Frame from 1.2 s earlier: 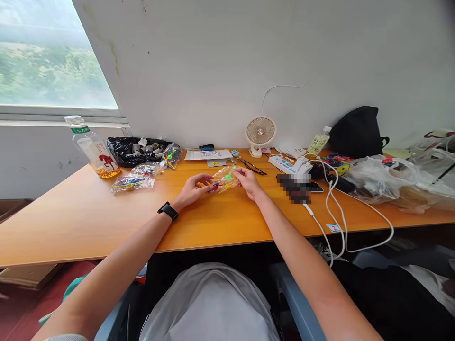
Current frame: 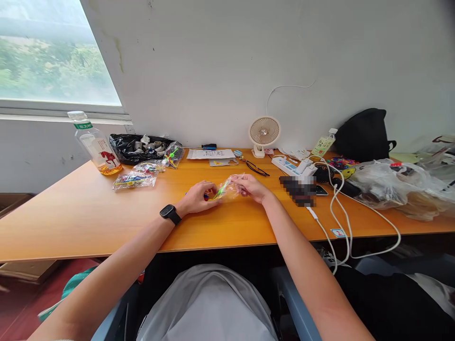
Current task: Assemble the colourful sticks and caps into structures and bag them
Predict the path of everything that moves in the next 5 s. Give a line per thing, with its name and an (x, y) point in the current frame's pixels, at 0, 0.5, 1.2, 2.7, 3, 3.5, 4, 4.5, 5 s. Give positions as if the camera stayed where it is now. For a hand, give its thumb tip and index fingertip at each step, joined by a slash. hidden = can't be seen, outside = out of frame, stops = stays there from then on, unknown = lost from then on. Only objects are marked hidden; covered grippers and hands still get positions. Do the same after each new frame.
clear plastic bag: (227, 189) (236, 178) (223, 156) hidden hidden hidden hidden hidden hidden
green cap: hidden hidden hidden (214, 176) (215, 179) (200, 178) (195, 172) (193, 170) (194, 167)
green stick: (220, 192) (216, 194) (221, 191) (214, 172) (216, 174) (223, 174) (222, 173) (204, 167) (204, 167)
white cap: hidden hidden hidden hidden hidden (219, 189) (219, 189) (210, 187) (208, 173)
white stick: hidden hidden hidden (222, 190) (222, 190) (222, 190) (222, 190) (208, 189) (208, 175)
left hand: (221, 201)/(218, 198) (220, 198)/(215, 198) (223, 195)/(219, 195) (218, 180)/(215, 177) (219, 182)/(216, 179) (203, 181)/(204, 177) (196, 177)/(201, 175) (197, 174)/(199, 174) (201, 167)/(203, 168)
right hand: (230, 179)/(233, 184) (243, 173)/(242, 171) (226, 156)/(227, 152) (214, 178)/(214, 174) (216, 180)/(214, 176) (226, 181)/(223, 178) (223, 189)/(223, 188) (212, 186)/(211, 188) (209, 173)/(211, 176)

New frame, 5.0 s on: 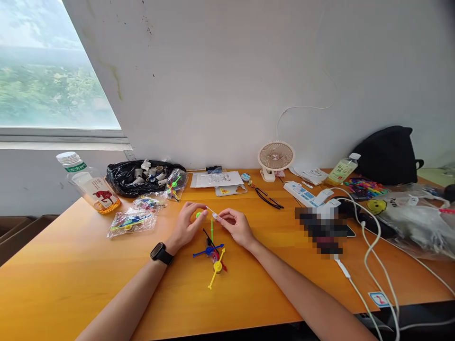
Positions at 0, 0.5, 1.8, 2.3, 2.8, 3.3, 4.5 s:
white cap: (215, 215) (216, 218) hidden (207, 213) (199, 209) stops
black cap: (209, 242) (209, 242) (209, 242) (209, 242) (209, 242) (211, 238) (195, 211)
black stick: (208, 238) (208, 238) (208, 238) (208, 238) (208, 237) (214, 234) (227, 206)
left hand: (206, 211)/(209, 209) (217, 221)/(219, 215) (212, 229)/(218, 222) (208, 216)/(205, 216) (198, 213)/(196, 213) (211, 244)/(204, 242) (205, 221)/(201, 219)
right hand: (216, 218)/(218, 218) (218, 218)/(218, 216) (220, 226)/(221, 224) (222, 222)/(221, 216) (211, 236)/(208, 236) (214, 233)/(217, 238) (227, 216)/(220, 208)

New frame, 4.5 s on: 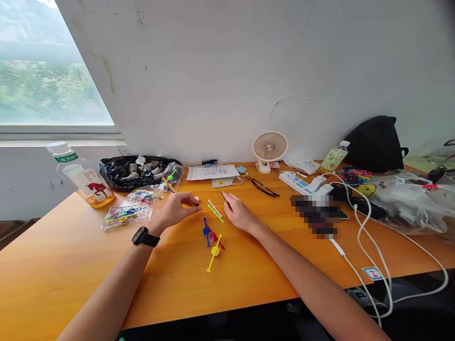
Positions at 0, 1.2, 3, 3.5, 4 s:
black stick: (224, 197) (220, 208) stops

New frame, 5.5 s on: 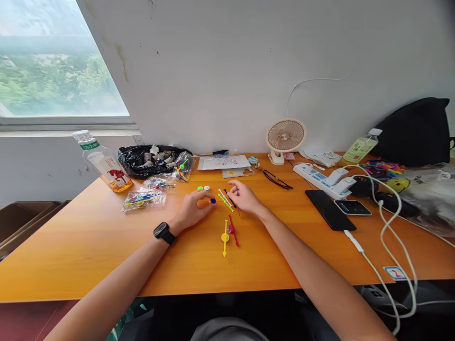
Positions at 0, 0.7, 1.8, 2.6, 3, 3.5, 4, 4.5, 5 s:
blue cap: (213, 201) (207, 196) (208, 192) stops
blue stick: (232, 202) (220, 191) stops
yellow cap: (225, 237) (225, 237) (218, 230) (216, 205) (205, 201) (193, 197) hidden hidden hidden
yellow stick: (225, 238) (225, 238) (215, 231) (220, 207) (227, 190) (232, 194) stops
red cap: (230, 229) (230, 229) (230, 229) (230, 229) (230, 229) (224, 216) (217, 204) stops
red stick: (234, 230) (234, 230) (234, 230) (234, 230) (234, 230) (236, 233) (216, 200) stops
left hand: (215, 205)/(214, 201) (208, 198)/(213, 190) (206, 195)/(203, 191) (219, 208)/(219, 206) (210, 206)/(210, 204) (203, 198)/(201, 197) (219, 210)/(214, 206) stops
right hand: (228, 193)/(225, 186) (221, 202)/(214, 196) (218, 232)/(217, 230) (218, 207)/(220, 203) (228, 195)/(226, 196) (227, 237)/(232, 227) (217, 210)/(215, 200) (217, 205)/(216, 205) (220, 208)/(213, 205)

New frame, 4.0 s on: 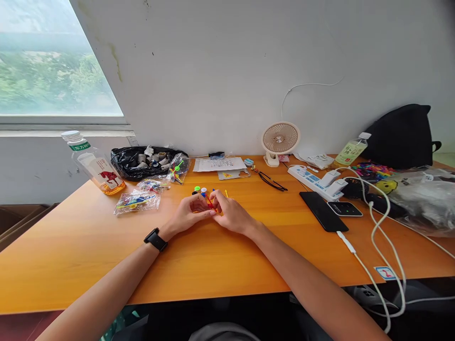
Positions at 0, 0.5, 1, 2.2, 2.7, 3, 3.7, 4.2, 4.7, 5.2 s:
green stick: (223, 208) (223, 208) (223, 208) (223, 208) hidden hidden hidden (202, 205) stops
blue stick: (215, 195) (215, 195) (215, 195) (215, 195) (215, 198) (205, 189) hidden hidden hidden hidden
red cap: (211, 207) (211, 206) (209, 205) (202, 201) hidden hidden hidden (198, 198) stops
red stick: (210, 203) (214, 205) (211, 203) (229, 199) stops
left hand: (214, 213)/(209, 208) (212, 209)/(211, 205) (213, 211)/(210, 208) (206, 204)/(208, 192) (207, 197)/(211, 188) (207, 195)/(209, 183) (202, 200)/(202, 184) (198, 201)/(197, 185) (200, 200)/(202, 188) (201, 201)/(199, 185)
right hand: (213, 212)/(210, 203) (212, 207)/(211, 207) (215, 210)/(209, 208) (285, 176)/(292, 181) (217, 204)/(217, 192) (213, 197)/(209, 186) (206, 201)/(200, 197) stops

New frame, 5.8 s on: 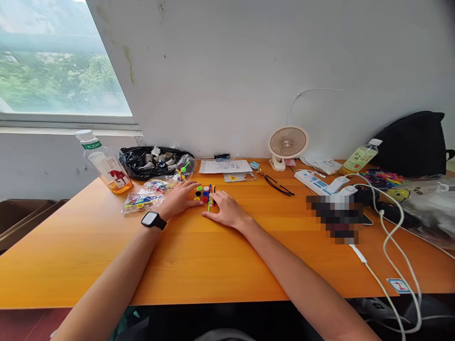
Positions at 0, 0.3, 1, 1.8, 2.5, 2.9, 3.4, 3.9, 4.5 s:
clear plastic bag: (142, 202) (142, 202) (149, 199) (207, 179) (236, 183) (236, 182) (224, 158) (216, 168) (233, 173)
bunch of colourful sticks with caps: (141, 203) (141, 203) (148, 200) (211, 181) (243, 202) (243, 202) (240, 201) (237, 205) (246, 202)
left hand: (204, 203)/(203, 184) (205, 203)/(203, 184) (149, 198)/(133, 194) (209, 170)/(198, 172) (229, 171)/(227, 168) (231, 172)/(226, 170) (204, 153)/(209, 149) (208, 174)/(206, 171) (224, 177)/(225, 174)
right hand: (203, 214)/(209, 201) (206, 211)/(210, 199) (215, 189)/(217, 190) (223, 190)/(223, 178) (246, 177)/(242, 188) (251, 173)/(243, 186) (254, 173)/(245, 186) (228, 197)/(223, 194) (244, 175)/(242, 178)

